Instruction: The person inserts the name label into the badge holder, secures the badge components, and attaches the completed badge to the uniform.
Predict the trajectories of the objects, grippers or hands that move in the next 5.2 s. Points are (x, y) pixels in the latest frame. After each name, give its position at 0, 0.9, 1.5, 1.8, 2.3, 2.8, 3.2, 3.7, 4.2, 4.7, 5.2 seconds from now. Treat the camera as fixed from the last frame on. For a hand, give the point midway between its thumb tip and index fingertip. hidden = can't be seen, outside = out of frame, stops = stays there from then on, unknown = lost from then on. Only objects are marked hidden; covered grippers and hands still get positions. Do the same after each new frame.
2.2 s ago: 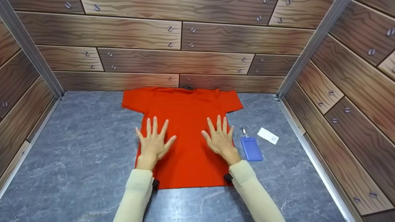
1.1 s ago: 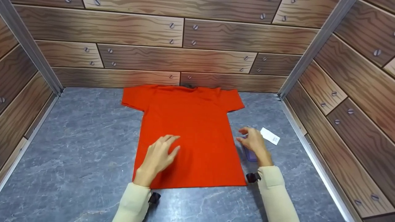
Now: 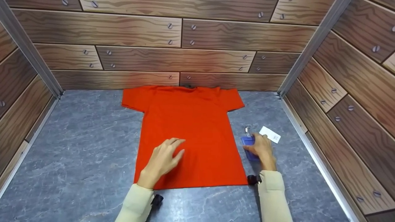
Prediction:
blue badge holder: (251, 149) (251, 151) (244, 147) (229, 147) (212, 152) (204, 155) (202, 157) (200, 158) (195, 161) (193, 164) (192, 165)
metal badge clip with clear strap: (247, 131) (245, 133) (239, 126) (225, 124) (208, 129) (202, 134) (199, 136) (197, 136) (191, 143) (188, 150) (186, 159)
left hand: (191, 147) (187, 145) (187, 145) (188, 146) (196, 152) (200, 156) (200, 157) (200, 161) (199, 162) (198, 166) (200, 167)
right hand: (253, 143) (256, 141) (250, 137) (237, 137) (221, 142) (214, 145) (212, 146) (210, 148) (204, 151) (200, 156) (200, 158)

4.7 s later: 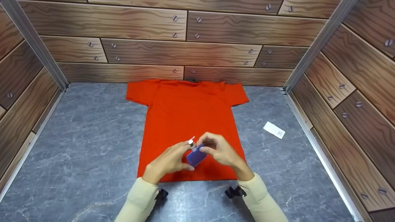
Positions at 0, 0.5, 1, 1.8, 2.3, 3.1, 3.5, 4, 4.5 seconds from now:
blue badge holder: (196, 157) (195, 158) (193, 160) (192, 163) (195, 162) (193, 156) (192, 154) (191, 153) (189, 151)
metal badge clip with clear strap: (191, 144) (189, 153) (189, 156) (193, 159) (202, 159) (213, 154) (213, 153) (212, 152) (212, 157)
left hand: (202, 159) (204, 160) (203, 163) (203, 165) (203, 164) (198, 160) (194, 158) (192, 156) (190, 153)
right hand: (204, 150) (203, 151) (202, 153) (203, 155) (208, 154) (207, 148) (207, 148) (209, 142) (207, 148)

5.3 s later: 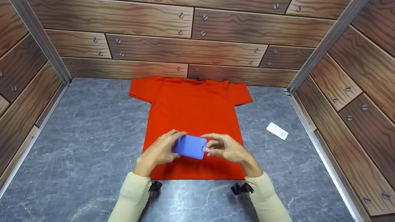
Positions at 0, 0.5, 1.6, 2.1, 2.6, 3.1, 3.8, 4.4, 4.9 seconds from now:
metal badge clip with clear strap: (209, 150) (206, 147) (201, 148) stops
left hand: (190, 147) (192, 144) (200, 146) (201, 147) (201, 148) (202, 149) (203, 148) (202, 152) (201, 152)
right hand: (210, 148) (210, 145) (206, 149) (204, 153) (204, 154) (203, 152) stops

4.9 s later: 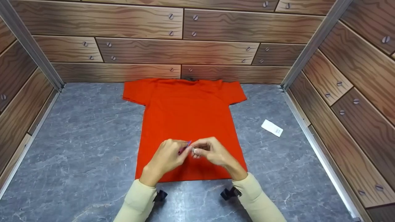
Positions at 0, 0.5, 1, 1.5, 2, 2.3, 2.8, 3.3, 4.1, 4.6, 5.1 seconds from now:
metal badge clip with clear strap: (193, 150) (193, 148) (193, 148) (191, 146) (192, 145) (192, 144) (193, 142) (194, 144) (197, 143) stops
left hand: (197, 152) (195, 150) (194, 151) (190, 147) (193, 145) (192, 145) (197, 145) (197, 149) (195, 149) stops
right hand: (196, 153) (196, 150) (196, 150) (195, 149) (197, 148) (197, 148) (199, 146) (200, 147) (203, 146) stops

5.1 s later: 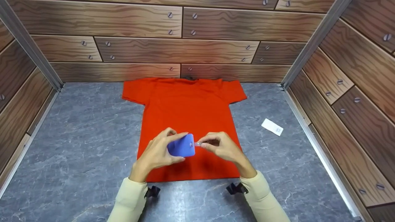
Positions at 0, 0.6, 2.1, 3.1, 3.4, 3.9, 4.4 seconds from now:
metal badge clip with clear strap: (199, 144) (201, 144) (204, 141) (207, 141) (209, 141) (216, 138) (225, 137)
right hand: (204, 147) (206, 147) (211, 144) (214, 143) (216, 143) (222, 140) (231, 140)

